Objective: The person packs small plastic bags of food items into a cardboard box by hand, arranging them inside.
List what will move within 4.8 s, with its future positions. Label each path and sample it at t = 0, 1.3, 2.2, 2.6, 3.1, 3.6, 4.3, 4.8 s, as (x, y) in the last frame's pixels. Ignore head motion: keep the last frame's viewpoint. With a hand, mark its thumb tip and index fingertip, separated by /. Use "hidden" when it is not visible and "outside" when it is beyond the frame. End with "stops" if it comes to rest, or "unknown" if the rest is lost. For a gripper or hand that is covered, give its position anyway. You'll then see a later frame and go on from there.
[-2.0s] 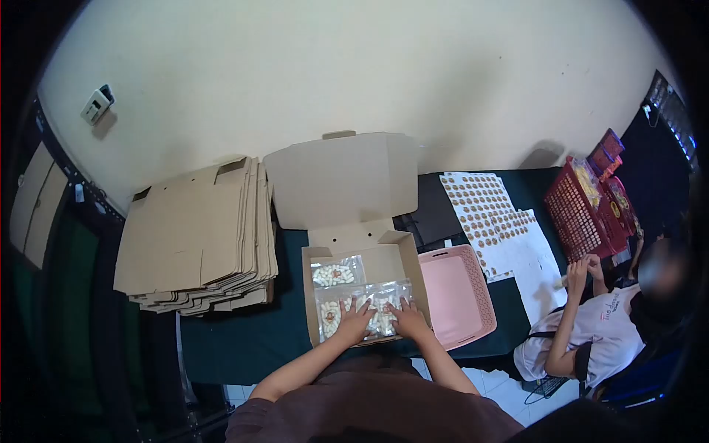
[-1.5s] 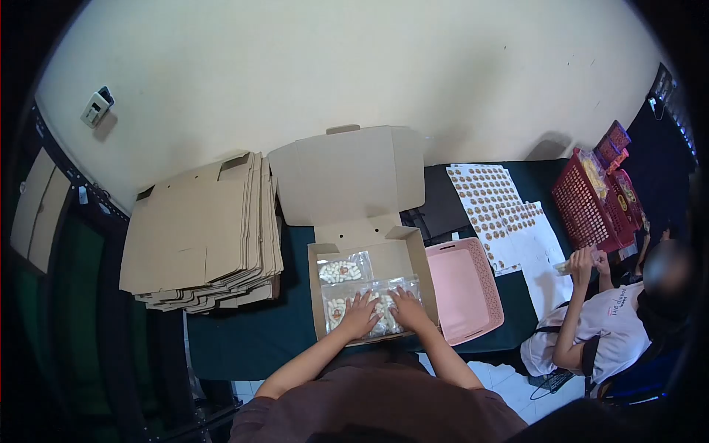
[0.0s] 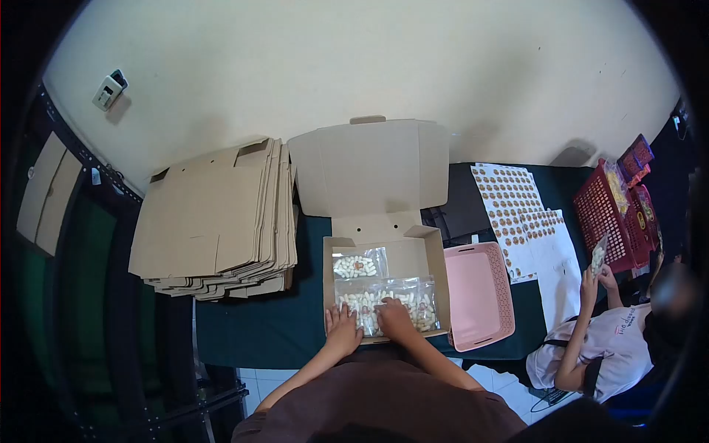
clear zip bag of white snacks: (598, 256) (598, 256) (499, 302) (509, 278) (491, 276) (485, 287) (472, 294) (473, 292)
left hand: (360, 329)/(353, 310) (410, 323)/(416, 311) (485, 311)/(485, 308) (481, 293)/(476, 276) (461, 278)/(460, 267) (450, 288)/(443, 269) (451, 310)/(443, 271) (445, 293)/(437, 272)
right hand: (380, 315)/(376, 307) (426, 311)/(423, 301) (482, 312)/(486, 306) (488, 285)/(482, 279) (473, 278)/(465, 270) (469, 290)/(464, 274) (450, 291)/(446, 277) (454, 292)/(450, 273)

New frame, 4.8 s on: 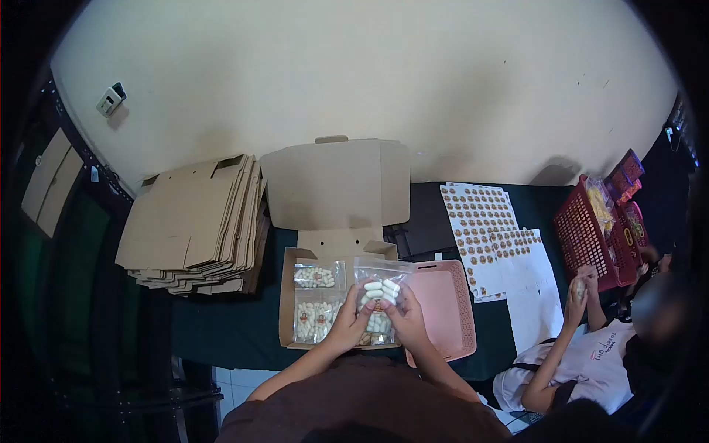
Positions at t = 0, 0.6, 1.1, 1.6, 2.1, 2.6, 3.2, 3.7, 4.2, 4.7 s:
clear zip bag of white snacks: (380, 298) (354, 307) (338, 302) (354, 307) (349, 326) (346, 299) (345, 326) (331, 313) (332, 321) (333, 324)
left hand: (373, 302)/(370, 281) (347, 308)/(347, 292) (327, 302)/(332, 289) (361, 328)/(350, 295) (348, 305)/(348, 307) (329, 304)/(327, 284) (337, 308)/(348, 306) (327, 304)/(327, 298) (327, 304)/(330, 299) (318, 301)/(330, 301)
right hand: (383, 301)/(383, 283) (368, 308)/(362, 294) (351, 302)/(354, 288) (359, 305)/(360, 293) (371, 310)/(362, 310) (372, 296)/(367, 284) (355, 302)/(351, 302) (351, 303)/(343, 302) (345, 304)/(338, 303) (360, 305)/(346, 307)

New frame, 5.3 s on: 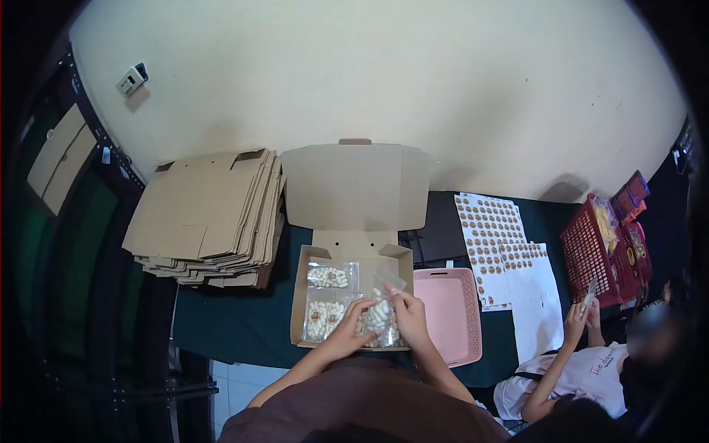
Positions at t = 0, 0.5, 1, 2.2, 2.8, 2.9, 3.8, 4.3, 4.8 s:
clear zip bag of white snacks: (380, 309) (361, 310) (367, 310) (394, 325) (368, 272) (366, 275) (372, 276) stops
left hand: (376, 329)/(373, 306) (361, 309)/(355, 296) (355, 307)/(354, 296) (363, 312)/(370, 302) (333, 300)/(334, 282) (333, 301)/(334, 285) (336, 304)/(333, 287) (350, 327)/(351, 306) (348, 331)/(345, 305)
right hand: (394, 294)/(386, 288) (365, 310)/(362, 302) (379, 304)/(367, 306) (414, 309)/(409, 308) (392, 280)/(389, 277) (389, 281)/(389, 277) (363, 292)/(360, 280) (364, 296)/(359, 282) (356, 317)/(355, 305)

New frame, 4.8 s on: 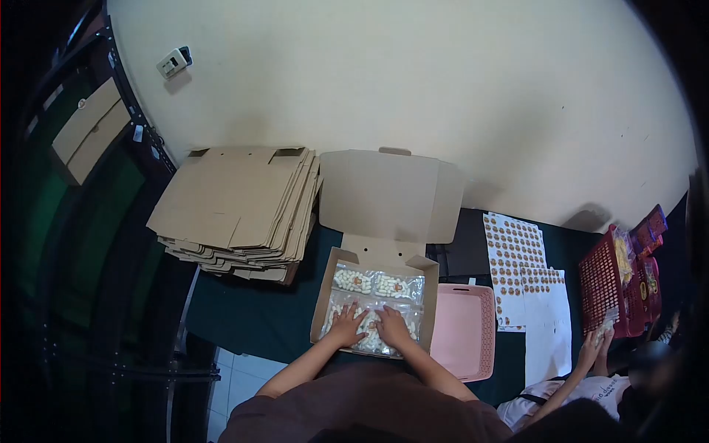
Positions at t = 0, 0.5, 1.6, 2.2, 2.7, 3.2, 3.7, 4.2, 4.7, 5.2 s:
left hand: (367, 336)/(367, 311) (360, 340)/(355, 313) (365, 305)/(360, 281) (367, 319)/(369, 302) (379, 330)/(381, 314) (380, 336)/(382, 316) (344, 327)/(339, 311) (350, 333)/(340, 313) (347, 334)/(340, 313) (360, 336)/(360, 322)
right hand: (377, 323)/(377, 311) (386, 332)/(391, 318) (402, 309)/(402, 296) (382, 324)/(381, 310) (390, 327)/(395, 305) (397, 329)/(402, 312) (399, 331)/(406, 320) (399, 332)/(406, 320) (395, 335)/(399, 324) (380, 344)/(376, 332)

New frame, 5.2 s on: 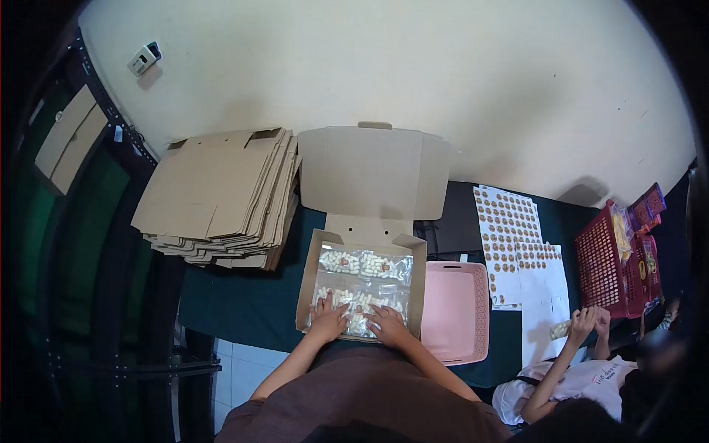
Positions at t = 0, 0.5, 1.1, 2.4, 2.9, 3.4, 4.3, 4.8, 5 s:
clear zip bag of white snacks: (563, 329) (563, 329) (563, 329) (459, 329) (438, 321) (421, 267) (165, 204) (131, 240) (43, 266)
right hand: (369, 327)/(364, 314) (376, 327)/(373, 322) (376, 321)/(380, 310) (458, 336)/(469, 329) (433, 335)/(450, 330) (433, 306)/(449, 293) (353, 291)/(350, 288) (358, 291)/(355, 290) (348, 293)/(351, 291)

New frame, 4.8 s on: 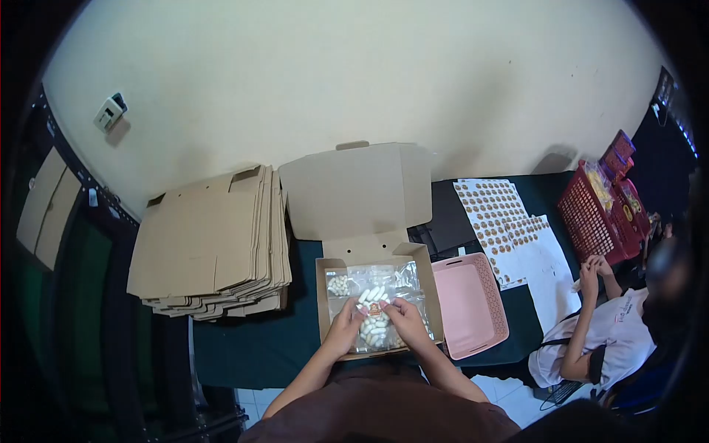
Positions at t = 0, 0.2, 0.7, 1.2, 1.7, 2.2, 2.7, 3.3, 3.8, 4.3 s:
clear zip bag of white snacks: (373, 311) (378, 321) (385, 329) (386, 334) (385, 336) (376, 338) (381, 341) (369, 341) (371, 343) (376, 347)
left hand: (363, 309)/(363, 303) (377, 327)/(364, 304) (376, 327)/(366, 306) (377, 328)/(366, 305) (379, 330)/(371, 305) (367, 324)/(364, 306) (389, 348)/(377, 312) (375, 339)/(361, 305) (359, 327)/(362, 312) (380, 348)/(371, 314)
right hand: (382, 307)/(378, 307) (374, 311)/(375, 308) (383, 310)/(380, 306) (385, 311)/(382, 306) (383, 314)/(381, 300) (379, 320)/(372, 306) (388, 313)/(380, 303) (376, 328)/(372, 315) (378, 324)/(377, 302) (379, 331)/(377, 311)

